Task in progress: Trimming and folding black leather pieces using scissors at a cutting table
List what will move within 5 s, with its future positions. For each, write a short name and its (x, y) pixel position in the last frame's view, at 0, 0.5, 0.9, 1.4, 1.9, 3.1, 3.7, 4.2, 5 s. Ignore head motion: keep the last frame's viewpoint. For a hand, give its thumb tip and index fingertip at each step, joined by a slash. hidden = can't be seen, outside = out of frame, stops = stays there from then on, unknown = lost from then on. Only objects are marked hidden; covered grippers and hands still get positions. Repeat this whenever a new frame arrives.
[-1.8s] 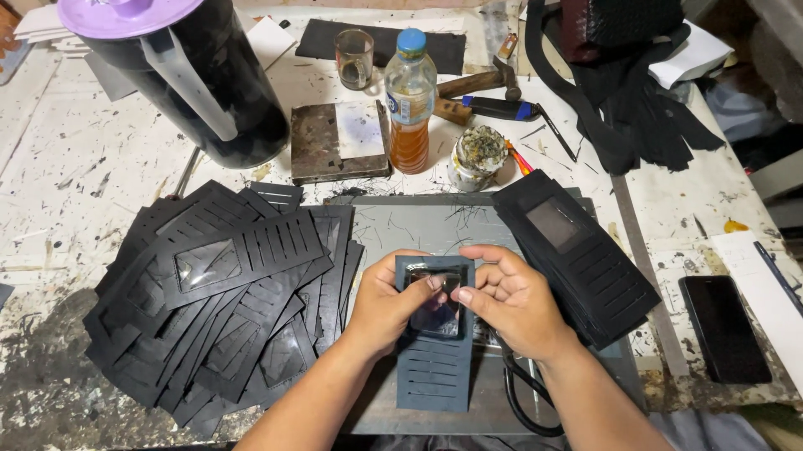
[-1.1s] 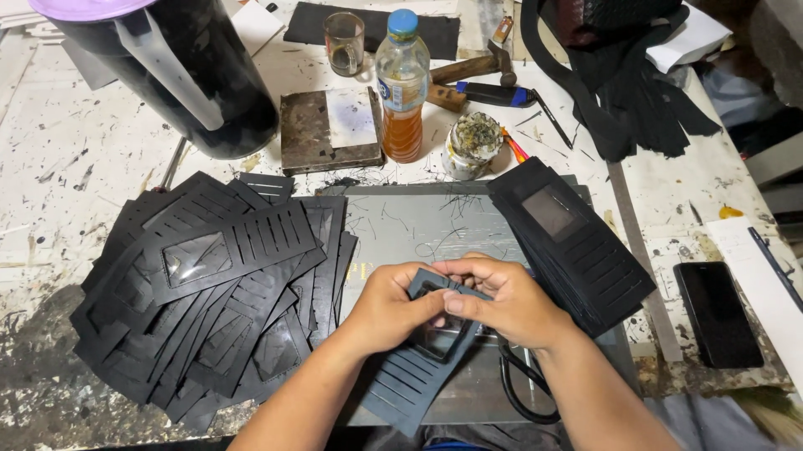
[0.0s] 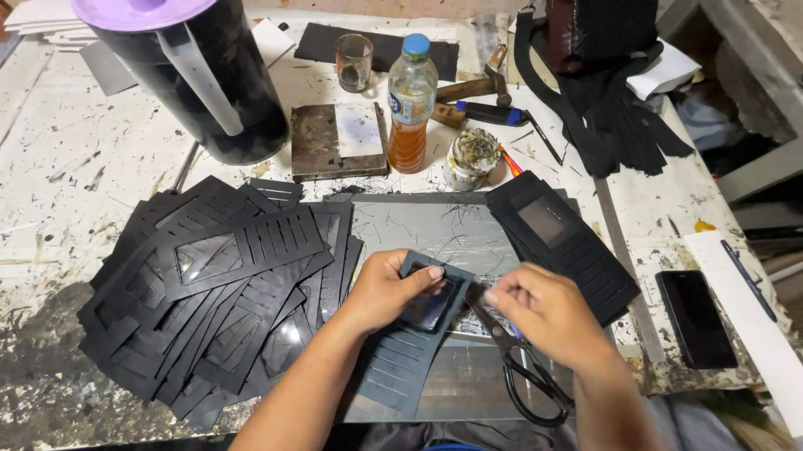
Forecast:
black leather panel with window and slots: (414, 332) (412, 340) (412, 341) (414, 352) (413, 359) (424, 355) (451, 364) (440, 344) (568, 247)
large black-handled scissors: (511, 351) (509, 352) (568, 362) (536, 380) (538, 373) (531, 342) (526, 348) stops
left hand: (437, 270)/(436, 277) (444, 280)/(437, 291) (448, 285)/(444, 295) (457, 302)/(448, 312) (459, 311)/(447, 320) (463, 308)/(459, 313) (473, 326)/(468, 319) (414, 302)/(420, 296) (467, 308)/(472, 275)
right hand: (493, 299)/(497, 298) (525, 386)/(542, 370) (555, 393)/(567, 385) (565, 426)/(526, 406) (537, 426)/(533, 389) (544, 376)/(551, 360) (493, 347)/(490, 312) (470, 432)/(464, 362) (553, 273)/(595, 225)

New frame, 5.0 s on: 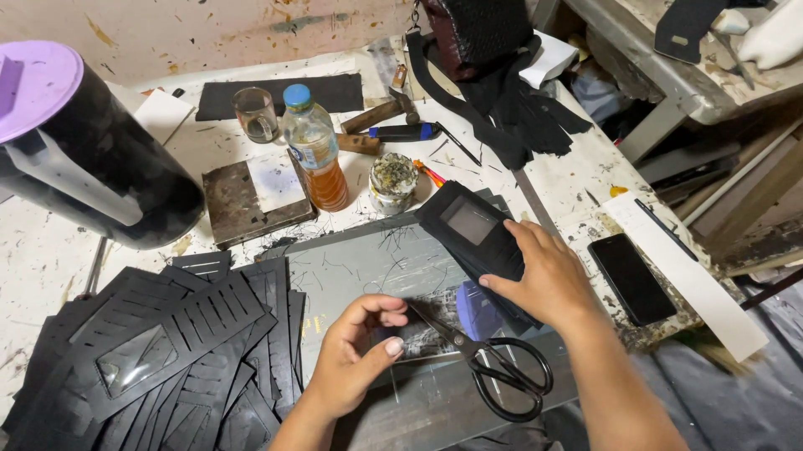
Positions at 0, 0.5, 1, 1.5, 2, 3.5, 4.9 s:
black leather panel with window and slots: (171, 342) (171, 342) (171, 342) (171, 342) (161, 328) (370, 317) (386, 347)
large black-handled scissors: (481, 357) (481, 357) (481, 357) (481, 357) (454, 356) (478, 368) (478, 368)
left hand: (398, 344)/(399, 307) (401, 336)/(402, 318) (375, 320)/(373, 303) (208, 356)/(155, 312) (151, 347)/(147, 351) (331, 275)/(335, 263) (382, 280)/(390, 289)
right hand: (483, 278)/(510, 221) (471, 273)/(501, 226) (437, 322)/(455, 249) (450, 301)/(461, 281) (440, 363)/(452, 336) (373, 300)/(371, 314) (415, 274)/(420, 273)

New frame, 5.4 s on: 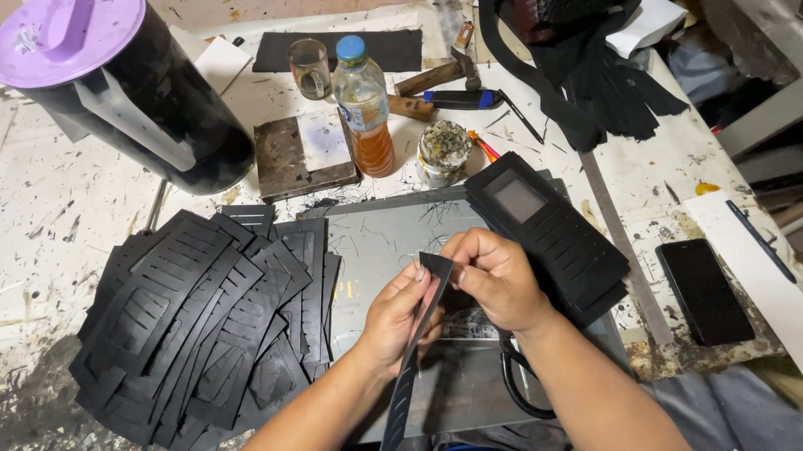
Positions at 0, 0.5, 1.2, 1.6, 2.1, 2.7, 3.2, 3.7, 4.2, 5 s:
black leather panel with window and slots: (415, 341) (398, 346) (431, 341) (433, 343) (434, 344) (430, 342) (428, 340) (387, 343) stops
left hand: (428, 272)/(433, 278) (413, 264)/(419, 266) (418, 264)/(430, 279) (417, 265)/(427, 271) (422, 267)/(426, 271) (417, 264)/(425, 266) (415, 264)/(422, 267) (403, 265)/(424, 243) (402, 261)/(424, 256) (393, 263)/(410, 239)
right hand: (449, 271)/(458, 272) (441, 270)/(457, 261) (425, 266)/(450, 272) (429, 269)/(447, 272) (434, 271)/(445, 273) (446, 265)/(456, 266) (448, 267)/(460, 263) (456, 254)/(460, 246) (418, 274)/(411, 255) (404, 297)/(399, 266)

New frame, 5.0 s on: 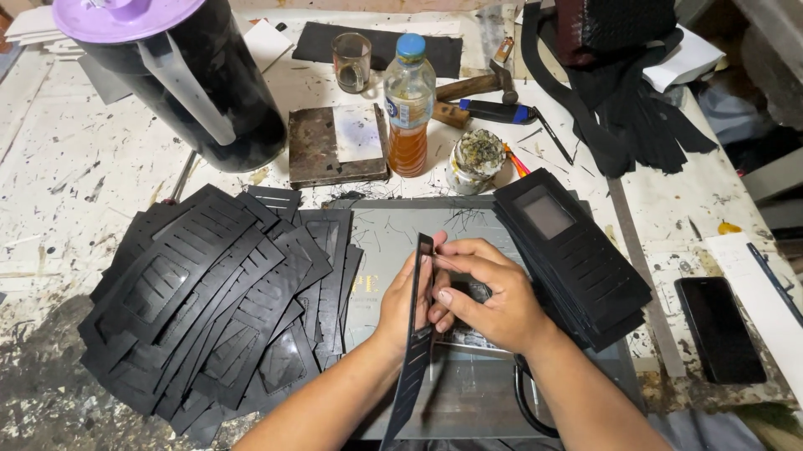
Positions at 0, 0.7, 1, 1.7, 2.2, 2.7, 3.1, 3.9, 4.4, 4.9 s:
black leather panel with window and slots: (415, 335) (395, 342) (398, 339) (417, 342) (447, 339) (440, 337) (443, 336) (461, 340) stops
left hand: (425, 259)/(443, 239) (425, 263)/(457, 283) (413, 255)/(461, 290) (442, 264)/(461, 286) (442, 263)/(463, 265) (434, 261)/(450, 270) (439, 259)/(445, 271) (441, 262)/(450, 266) stops
right hand: (439, 292)/(437, 261) (442, 288)/(455, 227) (461, 268)/(457, 240) (449, 274)/(446, 268) (456, 278)/(468, 287) (462, 275)/(465, 271) (457, 266)/(481, 266) (453, 270)/(468, 276) (470, 268)/(481, 272) (464, 268)/(477, 271)

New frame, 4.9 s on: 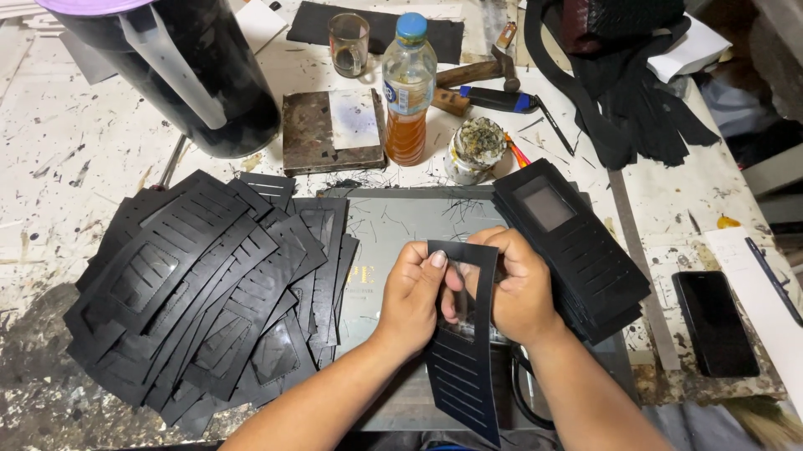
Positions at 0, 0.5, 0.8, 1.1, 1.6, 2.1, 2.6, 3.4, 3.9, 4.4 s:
black leather panel with window and slots: (462, 337) (464, 329) (460, 325) (460, 327) (439, 323) (414, 342) (411, 347) (399, 335) (403, 342) (399, 347)
large black-handled scissors: (522, 373) (522, 373) (522, 373) (522, 373) (522, 373) (522, 373) (522, 373) (522, 373) (523, 359) (552, 378)
left hand: (438, 257)/(447, 257) (435, 255)/(443, 255) (428, 250)/(437, 253) (434, 252)/(445, 252) (452, 290)/(461, 269) (452, 294)/(441, 292) (451, 302)/(442, 301) (434, 283)/(434, 280) (441, 287)/(434, 293) (448, 298)/(438, 302)
right hand: (464, 263)/(478, 266) (462, 264)/(477, 264) (481, 248)/(484, 238) (455, 262)/(466, 277) (470, 258)/(470, 259) (460, 271)/(458, 276) (458, 299)/(437, 267) (514, 294)/(511, 287) (538, 397)/(558, 380) (557, 422)/(544, 397)

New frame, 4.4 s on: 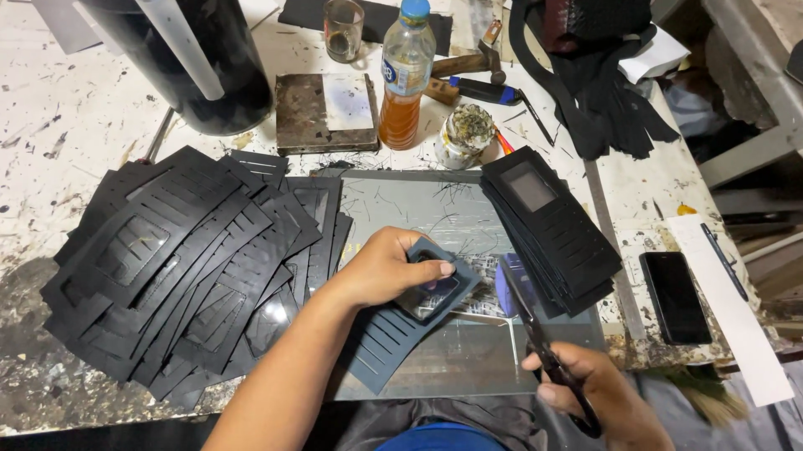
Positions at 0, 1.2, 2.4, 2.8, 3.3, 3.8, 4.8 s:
black leather panel with window and slots: (401, 316) (402, 328) (411, 323) (420, 326) (441, 323) (499, 273) (573, 229)
large black-handled scissors: (541, 345) (522, 345) (513, 314) (507, 337) (523, 334) stops
left hand: (449, 269)/(439, 274) (455, 290)/(448, 293) (455, 279)/(448, 282) (458, 280)/(455, 279) (419, 272)/(427, 272) (406, 256)/(423, 180) (470, 267)/(474, 240)
right hand: (541, 389)/(529, 368) (537, 363)/(512, 367) (514, 349)/(518, 337) (505, 349)/(506, 315) (454, 414)/(446, 346) (528, 342)/(533, 287) (561, 269)/(616, 225)

